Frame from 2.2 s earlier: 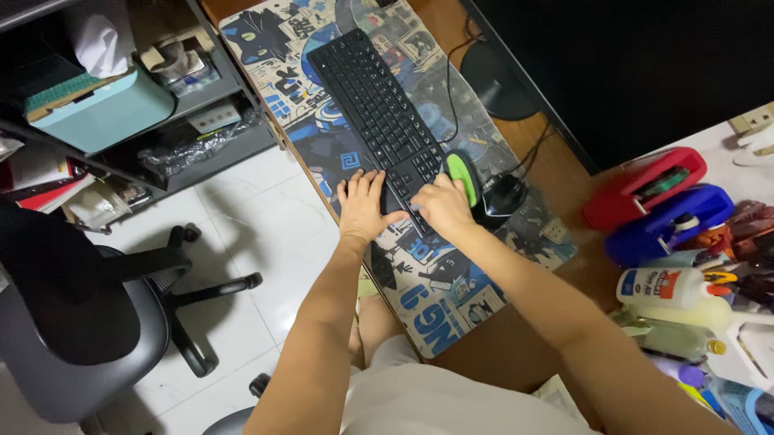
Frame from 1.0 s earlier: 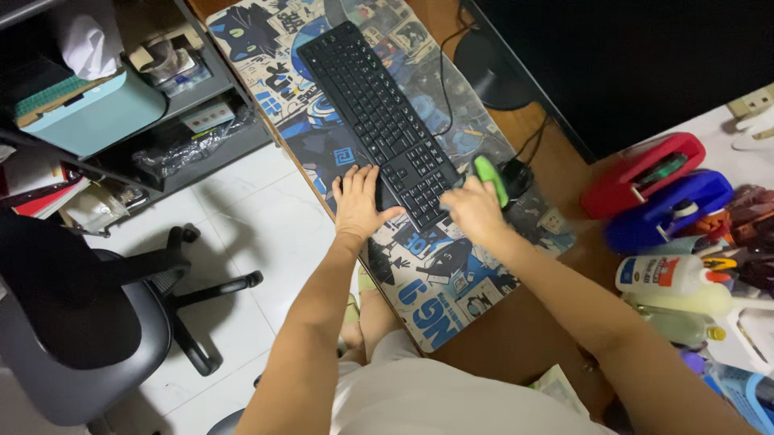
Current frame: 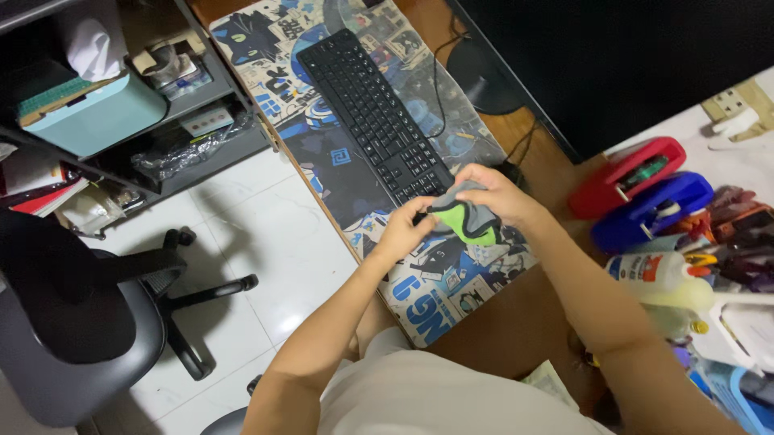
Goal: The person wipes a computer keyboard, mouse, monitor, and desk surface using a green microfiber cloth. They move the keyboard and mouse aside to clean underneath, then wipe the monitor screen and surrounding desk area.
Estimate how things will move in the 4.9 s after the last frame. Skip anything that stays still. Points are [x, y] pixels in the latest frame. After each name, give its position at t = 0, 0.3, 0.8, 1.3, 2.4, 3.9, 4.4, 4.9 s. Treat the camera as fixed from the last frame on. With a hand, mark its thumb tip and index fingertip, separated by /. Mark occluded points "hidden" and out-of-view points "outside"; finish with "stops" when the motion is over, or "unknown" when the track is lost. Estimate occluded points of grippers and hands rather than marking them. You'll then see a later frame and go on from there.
green and gray microfiber cloth: [466, 216] [468, 230] [466, 242] [468, 234] [447, 234] [439, 238] [413, 269] [443, 237]
left hand: [437, 220]/[439, 204] [444, 219]/[441, 215] [442, 227]/[442, 233] [452, 221]/[448, 215] [418, 221]/[415, 208] [403, 228]/[406, 220] [391, 233]/[389, 226] [410, 245]/[412, 222]
right hand: [460, 196]/[457, 188] [474, 202]/[469, 197] [455, 208]/[456, 200] [451, 194]/[461, 192] [451, 197]/[446, 193] [442, 202]/[435, 200] [399, 230]/[393, 222] [450, 194]/[445, 188]

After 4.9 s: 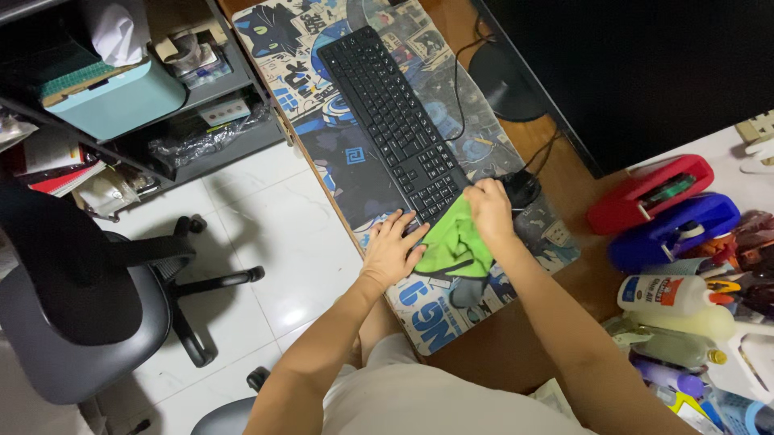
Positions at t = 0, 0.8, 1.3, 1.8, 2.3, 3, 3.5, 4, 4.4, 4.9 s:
green and gray microfiber cloth: [457, 244] [447, 255] [444, 254] [437, 265] [436, 271] [446, 237] [446, 241] [446, 243] [446, 245] [447, 234]
left hand: [423, 250]/[426, 227] [418, 249]/[418, 224] [416, 247]/[420, 226] [413, 245]/[416, 236] [413, 245]/[413, 234] [424, 224]/[414, 193] [428, 232]/[418, 192] [422, 231]/[415, 192] stops
right hand: [466, 201]/[461, 194] [446, 211]/[436, 203] [449, 204]/[441, 199] [433, 223]/[422, 214] [426, 232]/[418, 225] [447, 202]/[449, 184] [448, 205]/[451, 188] [443, 202]/[442, 189] [435, 210]/[429, 199] [437, 190]/[441, 171]

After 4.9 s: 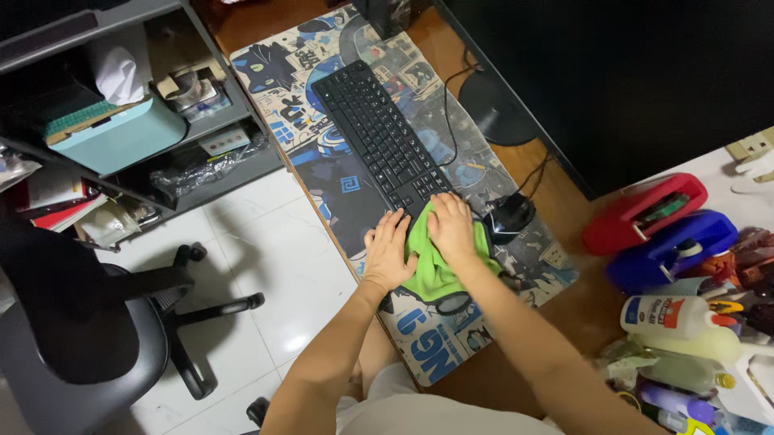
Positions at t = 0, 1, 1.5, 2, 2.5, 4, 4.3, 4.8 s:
green and gray microfiber cloth: [443, 257] [443, 259] [436, 247] [441, 245] [440, 234] [423, 181] [422, 176] [414, 158]
left hand: [413, 256]/[407, 217] [391, 244]/[384, 212] [385, 239]/[373, 208] [385, 202]/[359, 177] [390, 197]/[361, 174] [395, 206]/[371, 169] [369, 209]/[377, 200] [365, 136]/[339, 123]
right hand: [431, 214]/[434, 196] [402, 243]/[403, 204] [390, 232]/[383, 210] [406, 195]/[414, 170] [399, 162]/[398, 135] [407, 167]/[416, 156] [433, 255]/[438, 245] [440, 163]/[446, 138]

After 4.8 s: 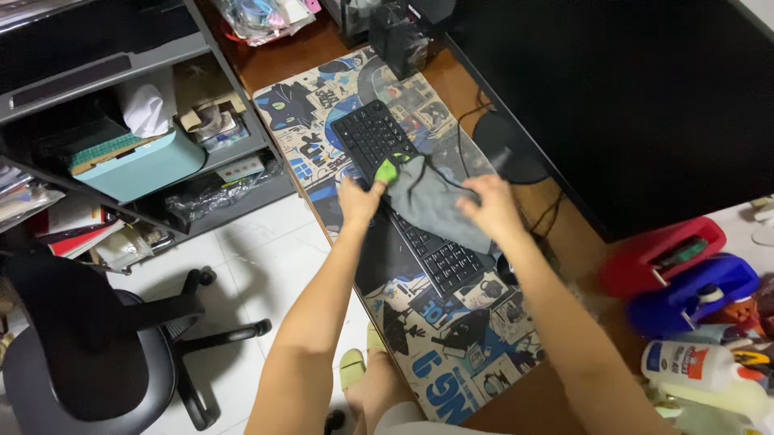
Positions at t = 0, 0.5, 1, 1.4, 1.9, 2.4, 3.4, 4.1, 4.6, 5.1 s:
green and gray microfiber cloth: [433, 199] [422, 221] [383, 157] [380, 154] [365, 148] [406, 188] [470, 240] [400, 240] [408, 226] [483, 173]
left hand: [386, 177]/[360, 164] [398, 184]/[380, 167] [398, 237]/[376, 203] [400, 239]/[382, 209] [399, 237]/[382, 212] [394, 235]/[380, 210] [409, 288]/[401, 258] [408, 290]/[401, 257] [409, 282]/[396, 256] [401, 197]/[381, 173]
right hand: [460, 205]/[466, 181] [425, 253]/[421, 225] [380, 170]/[361, 150] [387, 171]/[363, 158] [367, 153]/[343, 145] [405, 205]/[392, 182] [455, 257]/[457, 229] [411, 255]/[399, 242] [425, 226]/[411, 216] [486, 166]/[483, 145]

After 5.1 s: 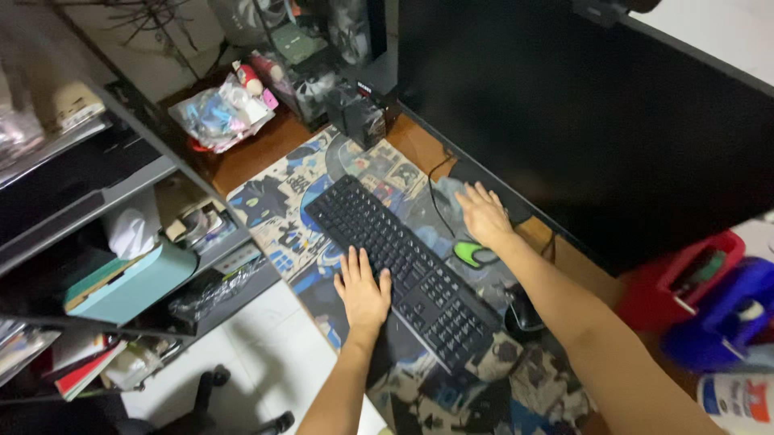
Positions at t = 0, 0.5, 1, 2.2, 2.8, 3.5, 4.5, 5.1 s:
green and gray microfiber cloth: [466, 221] [437, 175] [425, 174] [483, 190] [478, 71] [444, 43] [446, 22] [493, 28]
left hand: [386, 269]/[361, 248] [389, 271]/[365, 247] [386, 269]/[363, 247] [479, 166]/[480, 127] [515, 59]/[525, 3] [479, 15]/outside outside outside
right hand: [468, 214]/[459, 193] [445, 163]/[444, 152] [435, 177]/[431, 162] [525, 226]/[521, 192] [611, 115]/[634, 63] [630, 118]/[657, 60] [459, 17]/[508, 11] [502, 22]/[536, 1]

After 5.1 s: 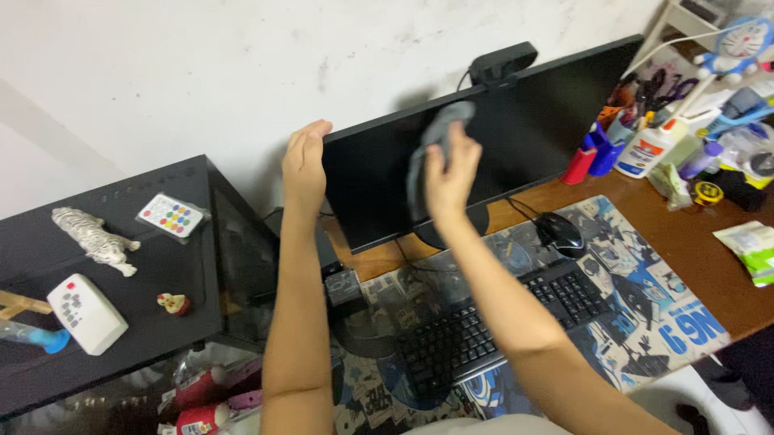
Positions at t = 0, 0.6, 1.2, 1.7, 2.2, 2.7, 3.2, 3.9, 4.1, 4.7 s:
green and gray microfiber cloth: [435, 157] [444, 179] [397, 243] [491, 218] [545, 192] [476, 220] [474, 246] [462, 224] [466, 223] [489, 218]
left hand: [314, 134]/[328, 126] [331, 127]/[340, 122] [338, 121]/[347, 116] [345, 108]/[351, 102] [340, 100]/[348, 97] [354, 164]/[357, 162] [446, 263]/[437, 237] [457, 256]/[457, 237] stops
right hand: [432, 149]/[454, 122] [452, 171]/[468, 150] [386, 251]/[382, 233] [514, 206]/[516, 188] [565, 167]/[577, 155] [486, 225]/[483, 204] [440, 243]/[436, 231] [468, 221]/[466, 206] [475, 222]/[468, 207] [498, 220]/[488, 203]

